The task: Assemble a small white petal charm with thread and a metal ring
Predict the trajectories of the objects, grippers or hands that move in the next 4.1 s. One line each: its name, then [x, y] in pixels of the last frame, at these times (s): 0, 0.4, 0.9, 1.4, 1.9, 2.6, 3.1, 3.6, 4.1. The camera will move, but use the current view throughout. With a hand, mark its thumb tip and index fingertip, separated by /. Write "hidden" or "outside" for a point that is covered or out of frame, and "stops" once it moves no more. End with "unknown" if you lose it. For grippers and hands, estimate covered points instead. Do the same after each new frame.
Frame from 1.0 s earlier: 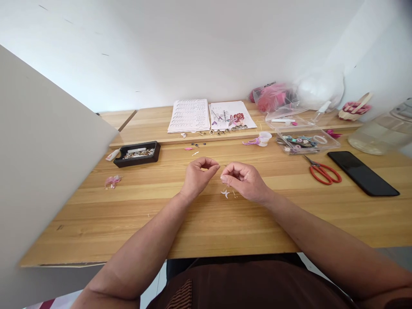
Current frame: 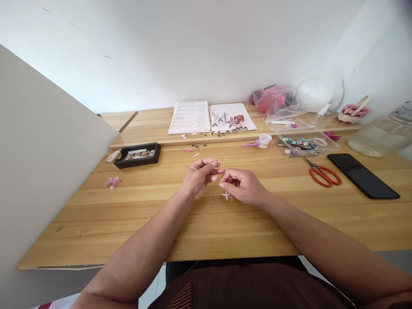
red-handled scissors: [322, 173] [322, 173] [322, 173] [322, 173] [322, 173] [317, 171] [247, 195] [238, 189] [237, 185]
small metal ring: [223, 160] [226, 163] [226, 166] [221, 166] [222, 163] [219, 161] [228, 162] [228, 161] [231, 165]
left hand: [220, 164]/[215, 163] [222, 164]/[217, 165] [225, 167]/[222, 166] [224, 166]/[219, 172] [217, 163]/[212, 166] [215, 159]/[213, 164] [220, 160]/[221, 165] [220, 160]/[222, 165] [223, 162]/[222, 168]
right hand: [222, 185]/[225, 188] [222, 177]/[223, 171] [227, 168]/[229, 169] [227, 170]/[228, 167] [237, 169]/[236, 171] [320, 178]/[331, 186] [239, 201]/[248, 202] [231, 187]/[240, 196] [229, 177]/[236, 192]

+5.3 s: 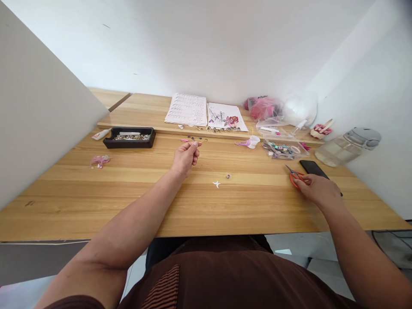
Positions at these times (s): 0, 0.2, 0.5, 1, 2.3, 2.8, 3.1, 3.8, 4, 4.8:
red-handled scissors: [295, 178] [300, 175] [286, 174] [273, 182] [295, 179] [302, 174] [305, 179] stops
small metal ring: [200, 144] [202, 144] [205, 149] [200, 153] stops
small metal thread bobbin: [228, 176] [228, 176] [228, 176] [228, 176] [228, 176] [228, 176] [228, 176] [222, 182] [221, 195] [194, 226]
right hand: [295, 179]/[300, 180] [297, 176]/[299, 177] [283, 174]/[276, 176] [274, 183]/[265, 188] [294, 181]/[296, 182] [294, 172]/[291, 171] [234, 180]/[233, 174] [223, 187]/[221, 183] [224, 198]/[222, 194] [198, 231]/[192, 228]

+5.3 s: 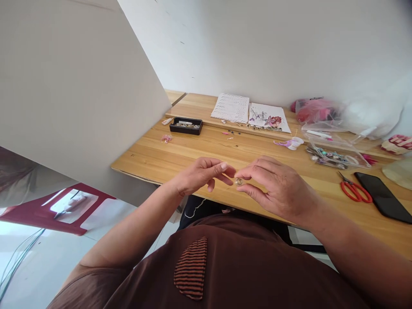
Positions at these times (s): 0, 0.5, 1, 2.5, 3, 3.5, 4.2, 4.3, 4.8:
small metal thread bobbin: [239, 182] [251, 184] [247, 188] [253, 185] [262, 176] [264, 169] [257, 174] [252, 176] [250, 171]
left hand: [234, 167]/[236, 177] [166, 170]/[162, 175] [176, 172]/[191, 166] [214, 165]/[215, 156] [229, 152]/[220, 171] [241, 160]/[239, 169] [234, 155]/[226, 171] [230, 152]/[222, 169] [228, 156]/[224, 165]
right hand: [240, 184]/[238, 182] [252, 187]/[251, 185] [249, 190]/[247, 188] [256, 189]/[253, 184] [265, 180]/[261, 175] [268, 173]/[261, 168] [263, 175]/[255, 170] [256, 179]/[249, 172] [253, 175]/[243, 165]

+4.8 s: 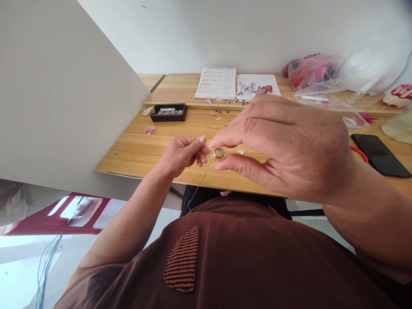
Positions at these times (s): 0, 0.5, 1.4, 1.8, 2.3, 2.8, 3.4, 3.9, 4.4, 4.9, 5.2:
small metal ring: [226, 127] [226, 127] [226, 127] [226, 125] [247, 125] [252, 123] [255, 124] [252, 127] [251, 127] [256, 124] [258, 123]
small metal thread bobbin: [218, 154] [257, 132] [277, 142] [277, 140] hidden hidden hidden [278, 136] stops
left hand: [208, 139]/[207, 149] [219, 142]/[217, 153] [218, 125]/[218, 127] [222, 125]/[221, 127] [248, 123]/[241, 133] [249, 132]/[243, 138] [248, 136]/[245, 139] [249, 136]/[244, 140] [250, 135]/[244, 140] [250, 137]/[244, 142] [251, 137]/[245, 143]
right hand: [221, 158]/[214, 148] [258, 133]/[257, 132] [277, 144]/[277, 141] [280, 138]/[278, 136] [247, 127]/[247, 130] [250, 123]/[252, 131] [252, 124]/[254, 132] [248, 127]/[251, 136] [248, 128]/[249, 136] [252, 124]/[254, 133] [254, 123]/[255, 131]

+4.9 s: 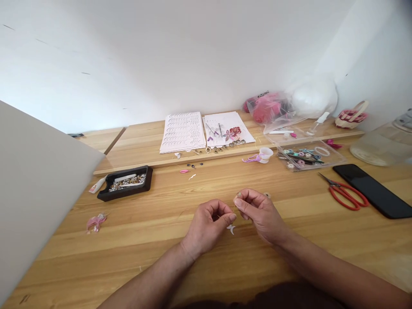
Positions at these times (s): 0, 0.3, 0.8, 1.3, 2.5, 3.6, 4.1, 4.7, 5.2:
small metal ring: [239, 195] [240, 193] [248, 184] [240, 191] [230, 206] [231, 205] [230, 207] [226, 201] [229, 206]
left hand: [236, 214]/[231, 218] [238, 215]/[232, 221] [242, 223]/[234, 226] [233, 206]/[231, 207] [232, 207]/[227, 208] [235, 210]/[230, 208] [232, 210]/[230, 211] [231, 204]/[227, 207] [233, 209]/[229, 210]
right hand: [234, 199]/[240, 205] [235, 197]/[240, 202] [243, 190]/[247, 197] [237, 196]/[240, 201] [228, 211]/[232, 216] [236, 207]/[235, 208] [238, 209]/[235, 212] [236, 203]/[233, 203] [235, 207]/[233, 208]

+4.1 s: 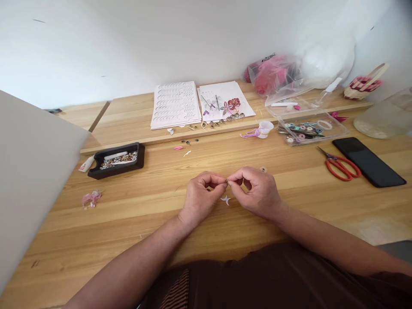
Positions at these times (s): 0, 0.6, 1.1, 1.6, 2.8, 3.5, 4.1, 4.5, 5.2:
right hand: [235, 182]/[231, 185] [233, 176]/[230, 177] [231, 180]/[229, 182] [234, 184]/[232, 186] [233, 182]/[232, 184] [231, 179]/[228, 175] [232, 180]/[225, 179] stops

